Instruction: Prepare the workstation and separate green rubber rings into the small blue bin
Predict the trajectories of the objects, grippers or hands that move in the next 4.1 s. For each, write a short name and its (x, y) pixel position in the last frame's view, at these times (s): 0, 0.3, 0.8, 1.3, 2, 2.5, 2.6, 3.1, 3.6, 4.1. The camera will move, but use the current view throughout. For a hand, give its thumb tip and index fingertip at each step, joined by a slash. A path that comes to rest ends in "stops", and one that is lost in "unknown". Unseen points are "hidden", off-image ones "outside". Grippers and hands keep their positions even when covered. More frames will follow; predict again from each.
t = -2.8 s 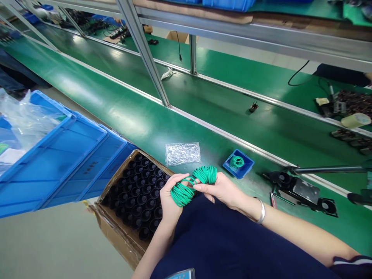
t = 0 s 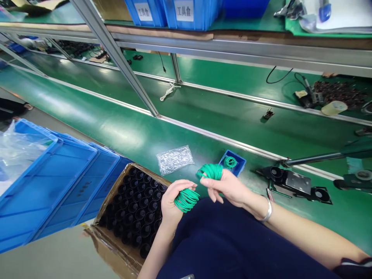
bundle of green rubber rings: (211, 171) (206, 180) (214, 168) (205, 180) (204, 182) (207, 172) (214, 164) (203, 177) (203, 179) (213, 163)
second bunch of green rubber rings: (187, 200) (188, 200) (184, 203) (189, 203) (185, 202) (183, 203) (179, 199) (187, 198) (191, 199) (185, 197)
left hand: (183, 192)/(184, 186) (182, 193)/(185, 184) (178, 192)/(182, 185) (182, 195)/(185, 184) (181, 193)/(183, 182) (178, 193)/(179, 182) (174, 190)/(176, 180) (181, 190)/(183, 178) (179, 192)/(186, 180) (177, 189)/(181, 182)
right hand: (194, 179)/(196, 185) (189, 196)/(193, 196) (195, 176)/(195, 182) (189, 194)/(195, 196) (188, 194)/(188, 194) (193, 177)/(199, 184) (195, 170)/(198, 178) (186, 190)/(192, 192) (190, 190)/(199, 189) (195, 167)/(196, 176)

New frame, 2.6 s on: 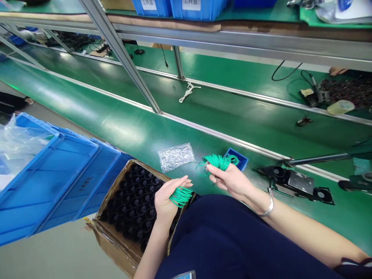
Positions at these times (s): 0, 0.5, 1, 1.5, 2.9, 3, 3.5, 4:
bundle of green rubber rings: (218, 162) (206, 175) (206, 177) (216, 161) (216, 160) (214, 161) (208, 174) (209, 177)
second bunch of green rubber rings: (181, 196) (189, 195) (193, 197) (187, 194) (187, 187) (192, 186) (193, 190) (196, 193)
left hand: (176, 187)/(179, 177) (183, 188)/(186, 176) (181, 190)/(189, 177) (179, 187)/(183, 179) (174, 187)/(181, 185) (175, 187)/(184, 184) (178, 186)/(186, 180) (180, 189)/(188, 181)
right hand: (198, 168)/(201, 175) (188, 187)/(195, 190) (193, 188)/(202, 187) (198, 165)/(199, 174) (199, 162)/(203, 170) (198, 167)/(202, 173) (192, 190)/(192, 188) (192, 192)/(198, 193)

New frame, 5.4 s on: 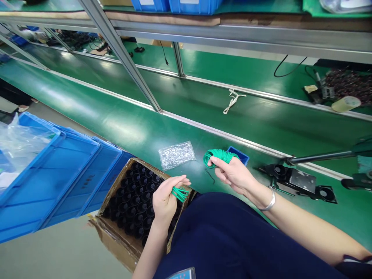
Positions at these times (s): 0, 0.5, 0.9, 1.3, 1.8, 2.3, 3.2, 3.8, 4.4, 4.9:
bundle of green rubber rings: (217, 157) (203, 175) (204, 173) (204, 172) (211, 161) (208, 162) (200, 195) (178, 195) (199, 212) (190, 231)
second bunch of green rubber rings: (180, 194) (187, 188) (190, 189) (192, 189) (182, 190) (185, 192) hidden hidden hidden hidden
black twist tie: (210, 177) (210, 177) (210, 177) (210, 177) (210, 177) (210, 177) (210, 177) (210, 176) (204, 194) (208, 195)
left hand: (170, 185)/(178, 177) (169, 185)/(182, 172) (174, 182)/(184, 171) (177, 183)/(184, 170) (168, 184)/(178, 172) (175, 178)/(179, 169) (191, 201)/(202, 183) (173, 190)/(172, 185) (190, 206)/(191, 198) (176, 229)/(176, 228)
right hand: (200, 160)/(202, 168) (182, 190)/(188, 191) (185, 184)/(191, 190) (185, 184)/(192, 189) (193, 166)/(197, 173) (188, 171)/(196, 176) (189, 201)/(194, 203) (204, 181)/(205, 179) (191, 208)/(196, 203) (193, 217)/(194, 217)

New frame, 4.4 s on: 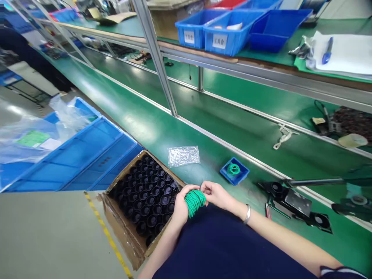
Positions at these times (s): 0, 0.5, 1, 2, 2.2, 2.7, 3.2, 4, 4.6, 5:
bundle of green rubber rings: (195, 201) (185, 213) (174, 224) (194, 215) (195, 216) (197, 221) (188, 254) outside outside outside
black twist tie: (202, 188) (207, 189) (211, 187) (210, 198) (208, 198) (208, 214) (194, 243) hidden outside outside
left hand: (189, 195)/(190, 189) (174, 208)/(174, 209) (162, 217)/(160, 208) (192, 222)/(186, 205) (186, 228)/(185, 203) (178, 223)/(184, 210) (164, 256)/(178, 239) outside outside outside
right hand: (189, 197)/(194, 194) (190, 198)/(191, 201) (203, 183)/(204, 183) (196, 204)/(196, 204) (194, 206)/(194, 206) (191, 218)/(190, 220) (181, 251)/(181, 251) outside outside outside

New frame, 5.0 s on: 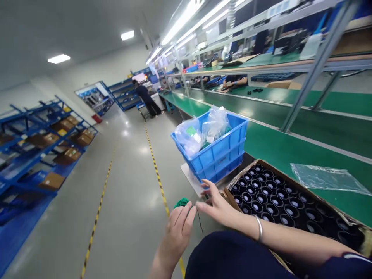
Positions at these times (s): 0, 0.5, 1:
bundle of green rubber rings: (183, 204) (204, 173) (183, 141)
black twist tie: (198, 215) (208, 172) (195, 145)
left hand: (178, 218)/(186, 207) (194, 170)/(196, 171) (182, 140)/(182, 137)
right hand: (187, 206)/(188, 187) (204, 171)/(205, 178) (189, 141)/(194, 151)

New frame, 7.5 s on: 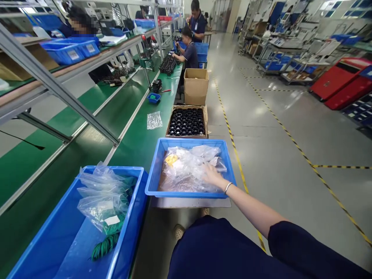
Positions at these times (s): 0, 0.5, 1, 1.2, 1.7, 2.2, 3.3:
clear plastic bag of parts: (191, 174) (186, 174) (177, 179) (181, 188) (191, 183) (186, 173) (212, 148)
right hand: (194, 179)/(193, 166) (197, 178)/(192, 174) (181, 188)/(174, 176) (186, 188)/(180, 188) (198, 179)/(190, 169) (200, 173)/(196, 161) (204, 152)/(200, 155)

